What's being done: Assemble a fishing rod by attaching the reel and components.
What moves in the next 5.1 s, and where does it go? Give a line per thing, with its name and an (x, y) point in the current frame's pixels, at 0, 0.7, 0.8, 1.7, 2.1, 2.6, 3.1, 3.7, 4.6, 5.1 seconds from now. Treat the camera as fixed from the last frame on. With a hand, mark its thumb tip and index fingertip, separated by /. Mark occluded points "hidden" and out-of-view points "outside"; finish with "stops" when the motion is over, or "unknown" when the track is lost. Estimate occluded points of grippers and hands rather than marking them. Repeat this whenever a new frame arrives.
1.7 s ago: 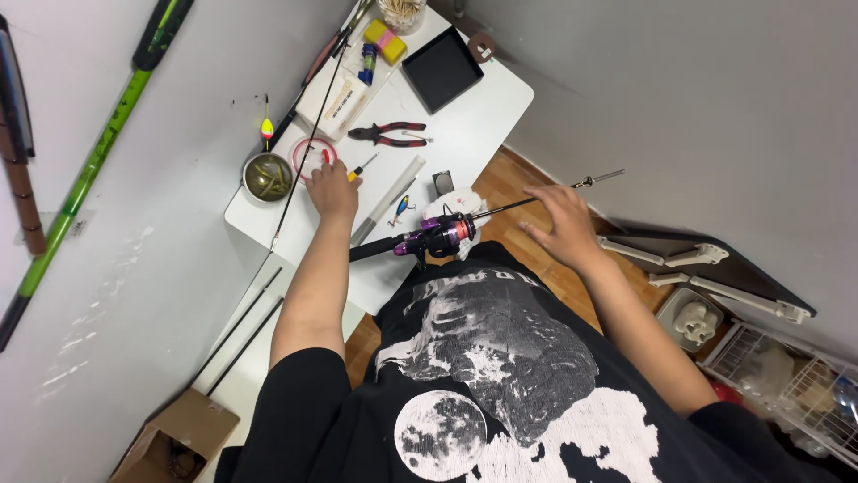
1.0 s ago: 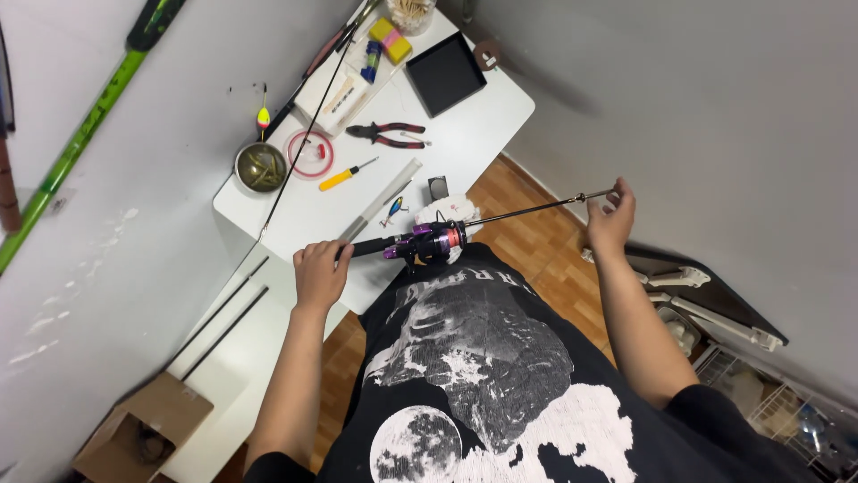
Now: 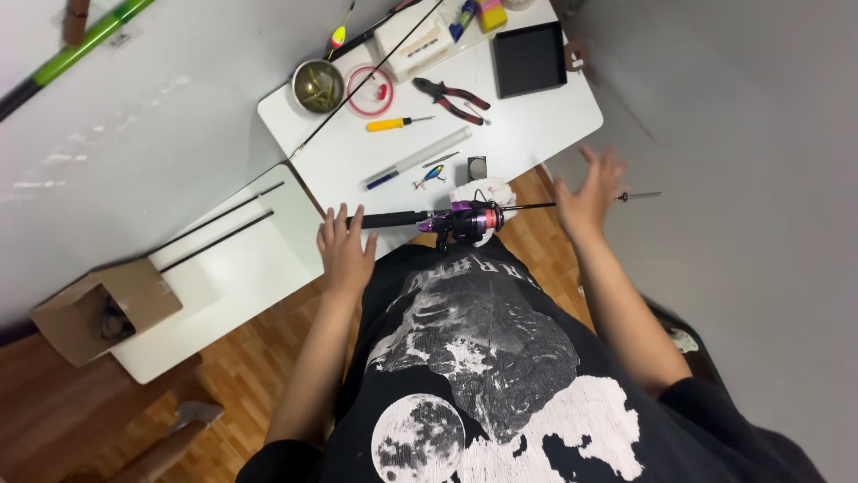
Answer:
black fishing rod with purple reel: (483, 217) (483, 217) (483, 217) (483, 217) (483, 217) (446, 228) (454, 226) stops
white cotton swab: (479, 117) (493, 112) (491, 111) (474, 213) (459, 233) (483, 212) (490, 227) (483, 221) (481, 217) (519, 212)
left hand: (374, 234)/(361, 210) (370, 286)/(339, 262) (370, 288)/(338, 264) (451, 215)/(437, 165) (464, 218)/(462, 211) (467, 231)/(461, 197) (451, 245)/(448, 190) (447, 242)/(434, 196) (448, 231)/(434, 195) (447, 231)/(433, 195)
right hand: (558, 179)/(587, 149) (503, 125)/(506, 115) (502, 121)/(505, 114) (491, 204)/(488, 192) (491, 212)/(490, 194) (498, 199)/(503, 199) (488, 227)/(496, 230) (483, 224)/(486, 215) (487, 220)/(492, 218) (521, 213)/(529, 213)

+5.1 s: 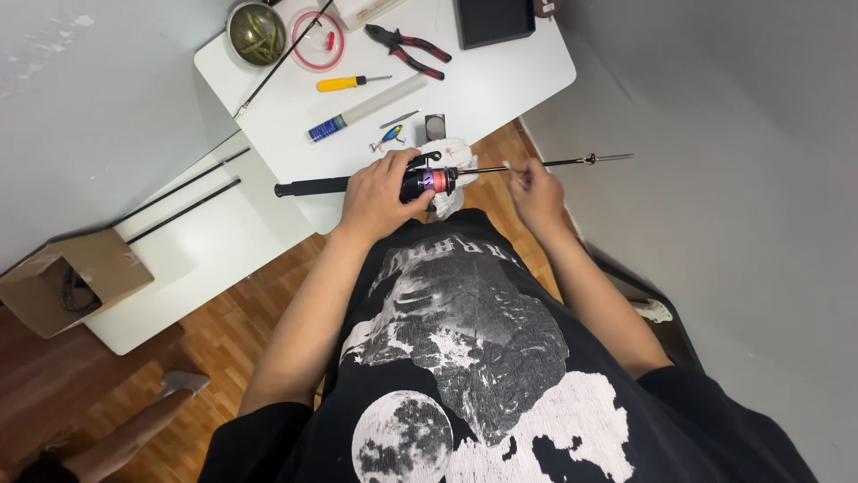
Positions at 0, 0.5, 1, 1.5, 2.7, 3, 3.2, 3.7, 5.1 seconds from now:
black fishing rod with purple reel: (432, 181) (432, 181) (430, 188) (430, 185) (432, 172) (432, 170) (433, 172) (436, 172) (425, 164)
white cotton swab: (511, 169) (509, 174) (480, 181) (468, 184) (440, 191) (444, 187) (446, 185) stops
left hand: (432, 194)/(414, 153) (433, 193)/(415, 153) (430, 201)/(414, 157) (429, 206)/(415, 155) (418, 212)/(412, 141) (401, 208)/(387, 147) (397, 196)/(395, 168) (398, 212)/(366, 180) (391, 201)/(400, 202)
right hand: (511, 173)/(520, 173) (510, 181)/(513, 177) (483, 189)/(489, 186) (469, 187)/(475, 183) (441, 194)/(443, 192) (446, 191)/(448, 189) (447, 192)/(450, 187) stops

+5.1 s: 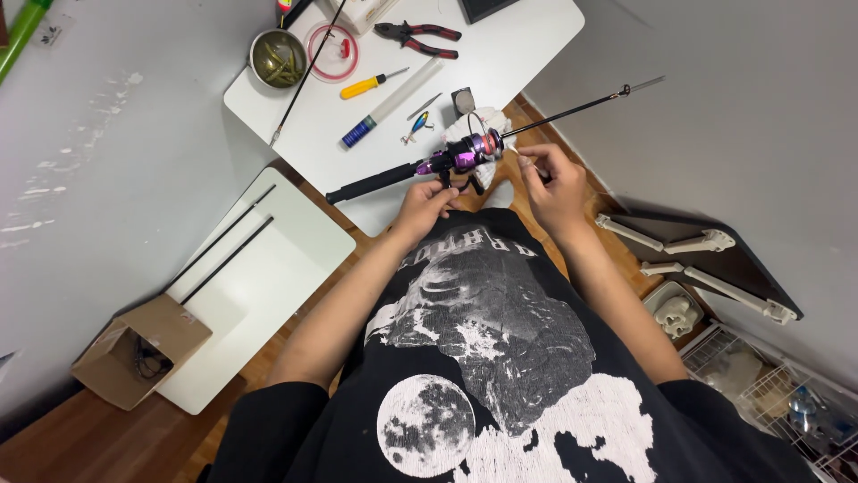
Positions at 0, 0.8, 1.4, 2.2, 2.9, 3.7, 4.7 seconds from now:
black fishing rod with purple reel: (481, 146) (493, 148) (503, 149) (500, 151) (502, 150) (499, 148) (495, 143)
white cotton swab: (520, 154) (543, 144) (539, 136) (525, 144) (524, 150) (520, 149) (525, 124)
left hand: (455, 190)/(463, 189) (468, 197)/(453, 202) (481, 201)/(460, 191) (415, 196)/(407, 176) (434, 184)/(427, 154) (473, 186)/(465, 127) (481, 151)/(461, 117)
right hand: (522, 159)/(524, 153) (540, 144)/(541, 140) (539, 139)/(542, 140) (526, 156)/(533, 153) (524, 161)/(533, 156) (518, 154)/(528, 155) (522, 126)/(528, 127)

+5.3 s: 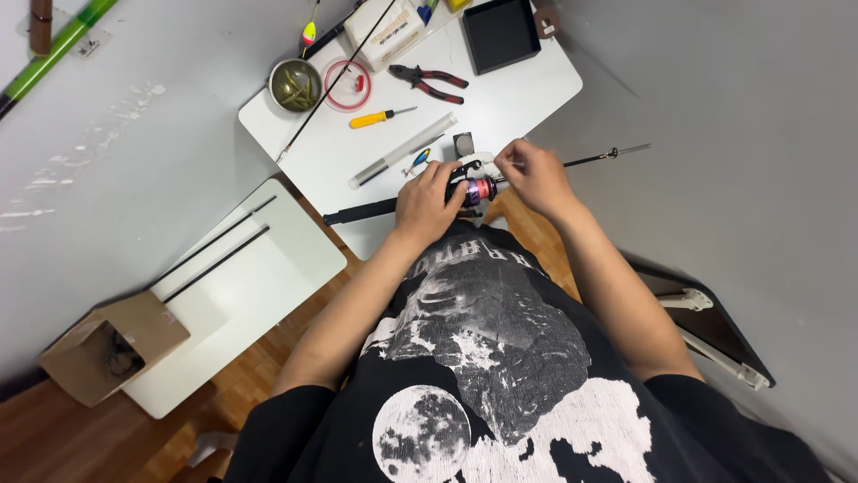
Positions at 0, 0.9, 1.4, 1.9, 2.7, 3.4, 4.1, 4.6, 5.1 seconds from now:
white cotton swab: (501, 162) (517, 164) (509, 183) (525, 176) (568, 173) (601, 168) (621, 167) (616, 168) (625, 171)
right hand: (497, 161)/(501, 161) (523, 167)/(527, 167) (508, 185)/(512, 182) (529, 179)/(530, 176) (570, 180)/(574, 177) (600, 171)/(602, 170) (624, 169)/(626, 169) (618, 169)/(620, 170) (628, 172)/(631, 175)

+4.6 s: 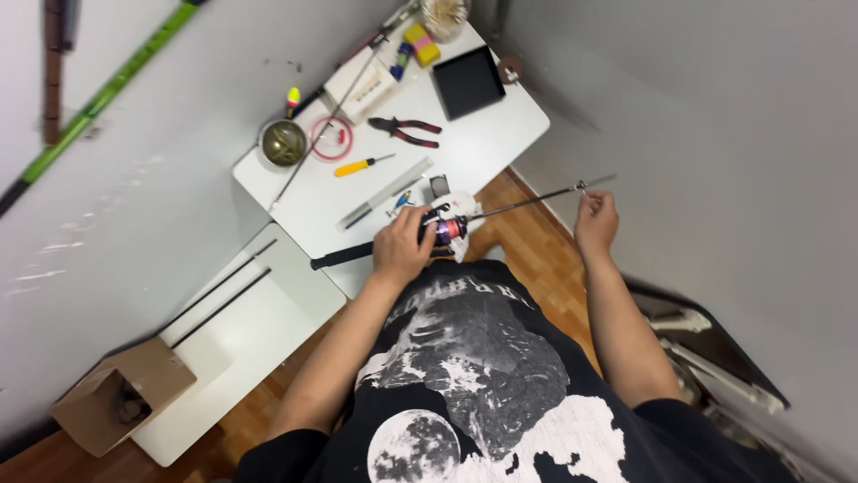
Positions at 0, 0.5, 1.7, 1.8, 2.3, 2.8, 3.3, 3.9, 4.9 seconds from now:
right hand: (587, 194)/(590, 194) (598, 196)/(603, 198) (587, 198)/(592, 201) (587, 198)/(591, 201) (586, 200)/(589, 203) (584, 199)/(586, 202) (589, 203)/(593, 209) (576, 197)/(583, 197) (570, 201)/(576, 202)

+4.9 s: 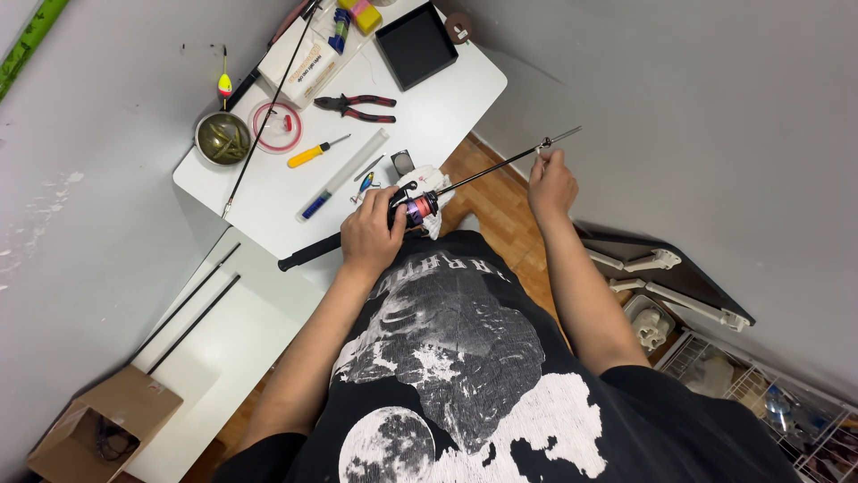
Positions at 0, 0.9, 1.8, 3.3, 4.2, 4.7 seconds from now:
white cotton swab: (539, 154) (544, 151) (559, 151) (544, 157) stops
right hand: (539, 157)/(545, 157) (546, 158)/(552, 165) (558, 151)/(553, 158) (544, 159)/(544, 163) stops

